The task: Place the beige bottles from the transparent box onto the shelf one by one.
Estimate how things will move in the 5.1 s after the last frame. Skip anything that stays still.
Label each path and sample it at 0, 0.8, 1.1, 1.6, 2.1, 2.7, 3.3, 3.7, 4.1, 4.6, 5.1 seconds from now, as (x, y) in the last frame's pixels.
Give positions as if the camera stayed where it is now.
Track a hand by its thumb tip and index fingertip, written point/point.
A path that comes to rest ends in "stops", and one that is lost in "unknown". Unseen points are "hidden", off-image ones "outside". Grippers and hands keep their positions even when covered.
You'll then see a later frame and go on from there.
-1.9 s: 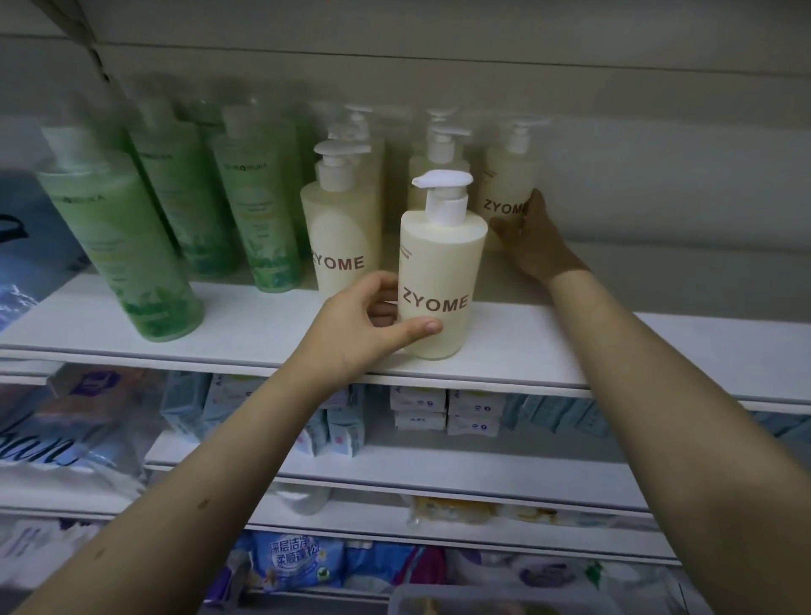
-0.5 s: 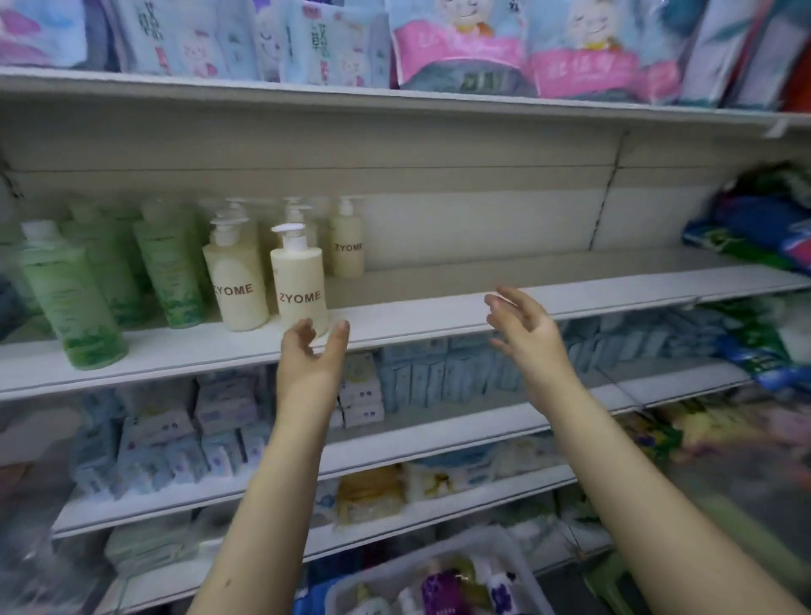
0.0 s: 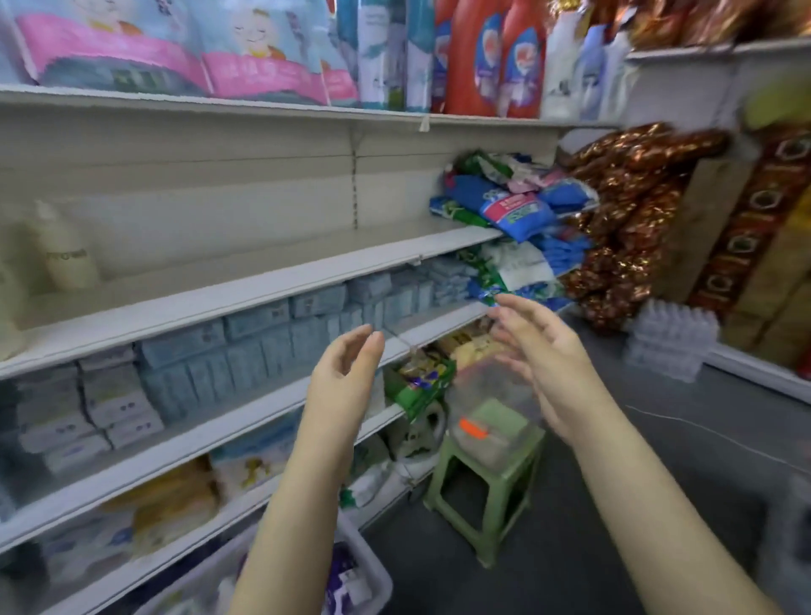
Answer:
beige ZYOME pump bottle: hidden hidden (491, 430) (491, 430) (491, 430) (489, 429) (493, 429) (501, 383) (514, 354) (484, 382) (387, 415)
left hand: (376, 331)/(377, 324) (468, 375)/(476, 375) (473, 359)/(481, 362) (483, 378)/(489, 380) (466, 402)/(465, 419) (464, 412)/(461, 420) (466, 411)/(466, 415) (471, 395)/(456, 415) (518, 350)/(500, 353) (488, 389)/(453, 385) (364, 436)/(325, 420)
right hand: (500, 311)/(494, 298) (545, 399)/(541, 393) (545, 376)/(542, 372) (527, 370)/(525, 370) (497, 400)/(499, 403) (487, 420)/(490, 418) (488, 424)/(493, 426) (500, 375)/(497, 383) (516, 347)/(500, 358) (489, 375)/(455, 369) (397, 413)/(359, 417)

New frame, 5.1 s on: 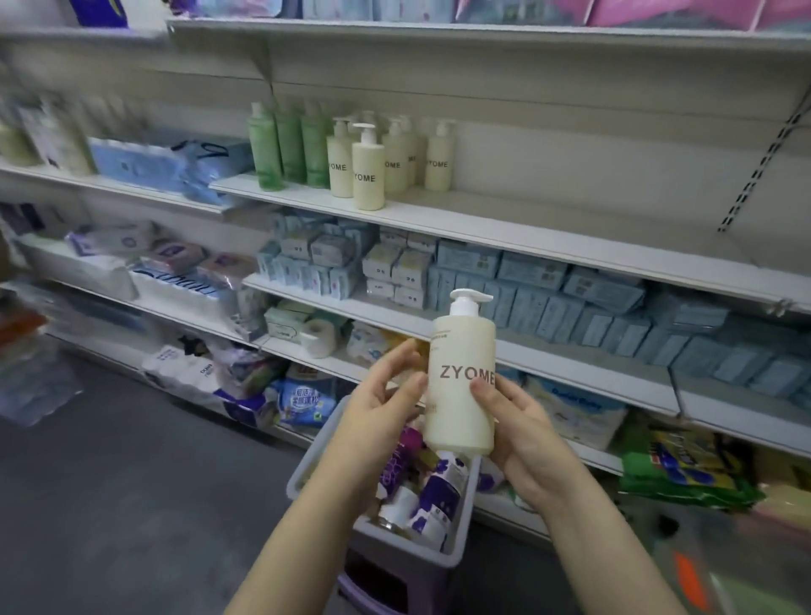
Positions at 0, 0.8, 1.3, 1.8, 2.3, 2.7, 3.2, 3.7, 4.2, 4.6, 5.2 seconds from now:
beige ZYOME pump bottle: (461, 382) (431, 197) (409, 173) (402, 180) (416, 174) (427, 171) stops
left hand: (425, 376)/(418, 342) (369, 184)/(362, 167) (365, 181)/(356, 162) (364, 189)/(368, 180) (366, 188)/(365, 171) (362, 182)/(368, 171) (363, 184)/(369, 172) (345, 182)/(337, 176) (481, 355)/(494, 346) outside (804, 514)/(808, 523)
right hand: (468, 387)/(458, 371) (432, 197)/(438, 193) (402, 176)/(416, 168) (389, 184)/(418, 169) (405, 179)/(428, 167) (415, 177)/(437, 164) (417, 177)/(447, 166) (413, 192)/(433, 185) (545, 428)/(582, 412) outside outside

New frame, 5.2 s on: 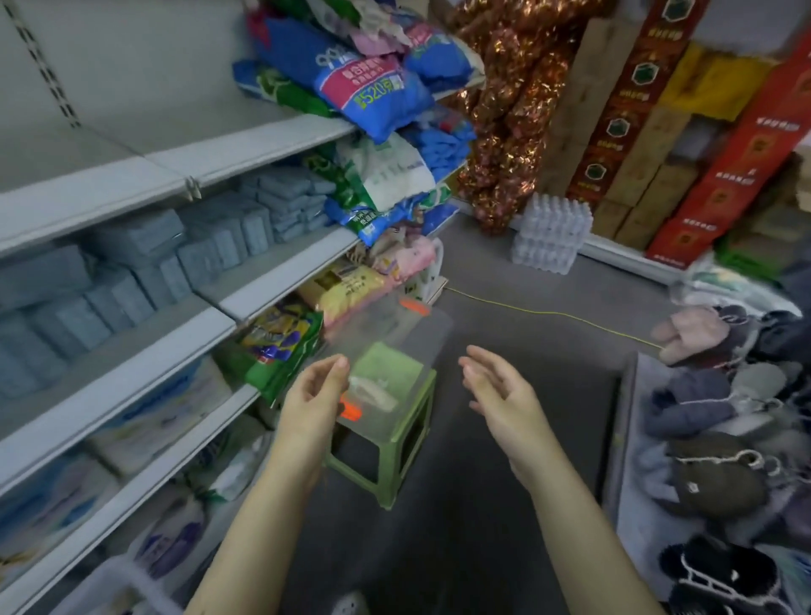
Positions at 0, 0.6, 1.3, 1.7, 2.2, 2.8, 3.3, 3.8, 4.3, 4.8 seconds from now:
beige ZYOME pump bottle: (373, 394) (373, 394) (371, 385) (374, 386) (378, 376) (367, 249) (415, 199) (371, 258) (87, 564) outside
left hand: (342, 359)/(348, 356) (324, 334)/(330, 340) (331, 380)/(339, 394) (330, 391)/(335, 397) (333, 383)/(335, 397) (366, 259)/(350, 255) (408, 210)/(392, 198) (303, 326)/(272, 318) outside outside
right hand: (467, 368)/(464, 345) (396, 329)/(393, 326) (367, 377)/(367, 371) (366, 390)/(372, 371) (368, 374)/(378, 365) (372, 239)/(355, 240) (409, 192)/(382, 198) (366, 243)/(327, 253) (72, 538)/(2, 521) outside

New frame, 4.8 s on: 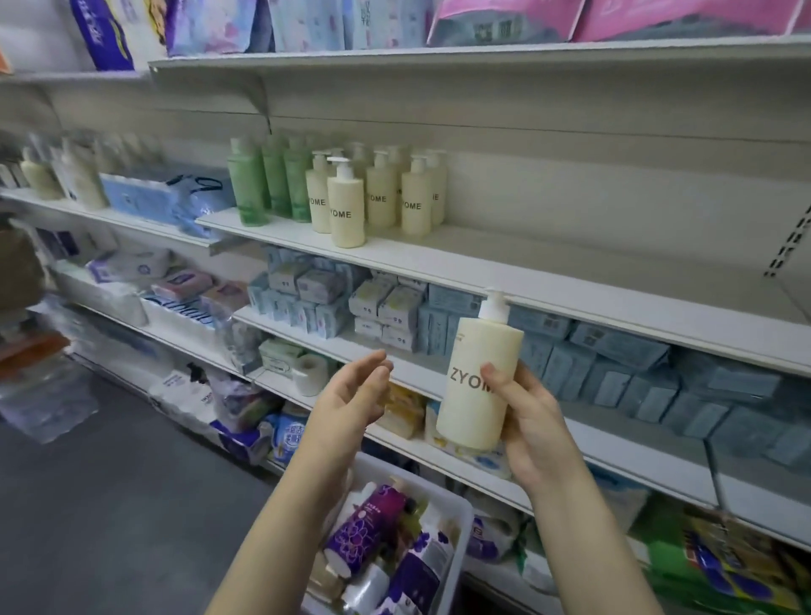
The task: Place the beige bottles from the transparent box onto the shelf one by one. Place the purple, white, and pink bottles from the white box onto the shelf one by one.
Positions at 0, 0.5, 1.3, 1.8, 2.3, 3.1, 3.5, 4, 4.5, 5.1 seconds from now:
beige ZYOME pump bottle: (479, 380) (451, 293) (388, 223) (389, 218) (399, 212) stops
left hand: (382, 368)/(388, 350) (372, 287)/(374, 275) (336, 212)/(319, 193) (347, 219)/(343, 201) (350, 222)/(345, 205) (336, 223)/(331, 214) (350, 256)/(360, 247) (453, 419)/(469, 414) (374, 457)/(390, 453) (308, 460)/(313, 465)
right hand: (484, 371)/(482, 349) (453, 283)/(452, 271) (379, 216)/(402, 203) (377, 221)/(404, 204) (386, 222)/(411, 210) (388, 218)/(415, 213) (433, 273)/(440, 261) (610, 515)/(618, 497) (455, 554)/(460, 542) (358, 504)/(371, 510)

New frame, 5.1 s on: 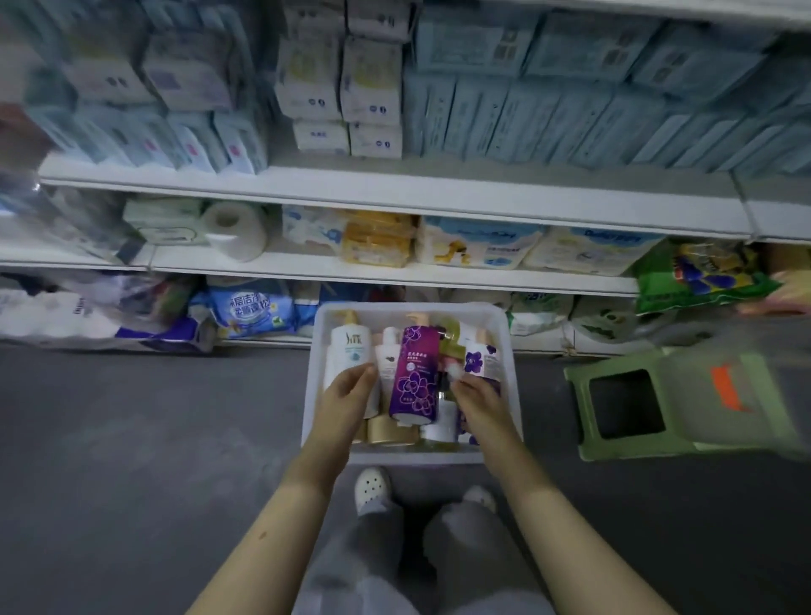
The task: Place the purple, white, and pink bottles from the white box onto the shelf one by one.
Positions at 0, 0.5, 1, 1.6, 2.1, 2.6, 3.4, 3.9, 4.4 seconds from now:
purple LUX pump bottle: (416, 373) (413, 369) (421, 374) (457, 305) (617, 120) outside outside outside outside
left hand: (373, 366)/(376, 365) (373, 374)/(375, 375) (374, 384)/(379, 384) (442, 277)/(450, 277) (644, 43)/(637, 39) outside outside outside outside
right hand: (451, 379)/(453, 373) (414, 369)/(423, 367) (411, 381)/(431, 372) (468, 322)/(462, 293) (658, 152)/(619, 123) (709, 2)/outside outside outside outside

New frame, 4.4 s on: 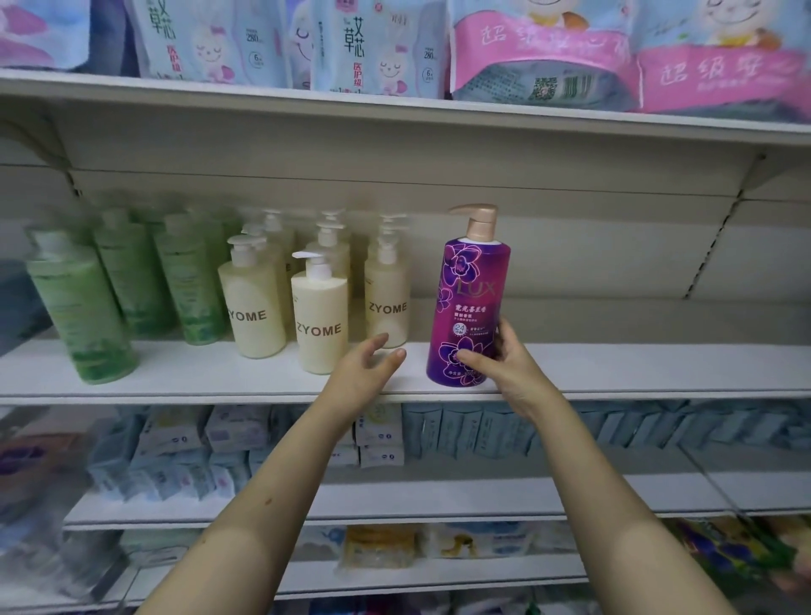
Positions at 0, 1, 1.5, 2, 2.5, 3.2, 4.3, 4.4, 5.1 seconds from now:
left hand: (402, 346)/(386, 329) (402, 346)/(391, 332) (406, 496)/(402, 452) outside outside outside outside outside outside
right hand: (454, 355)/(472, 310) (469, 347)/(479, 316) (496, 501)/(511, 467) outside outside outside outside outside outside

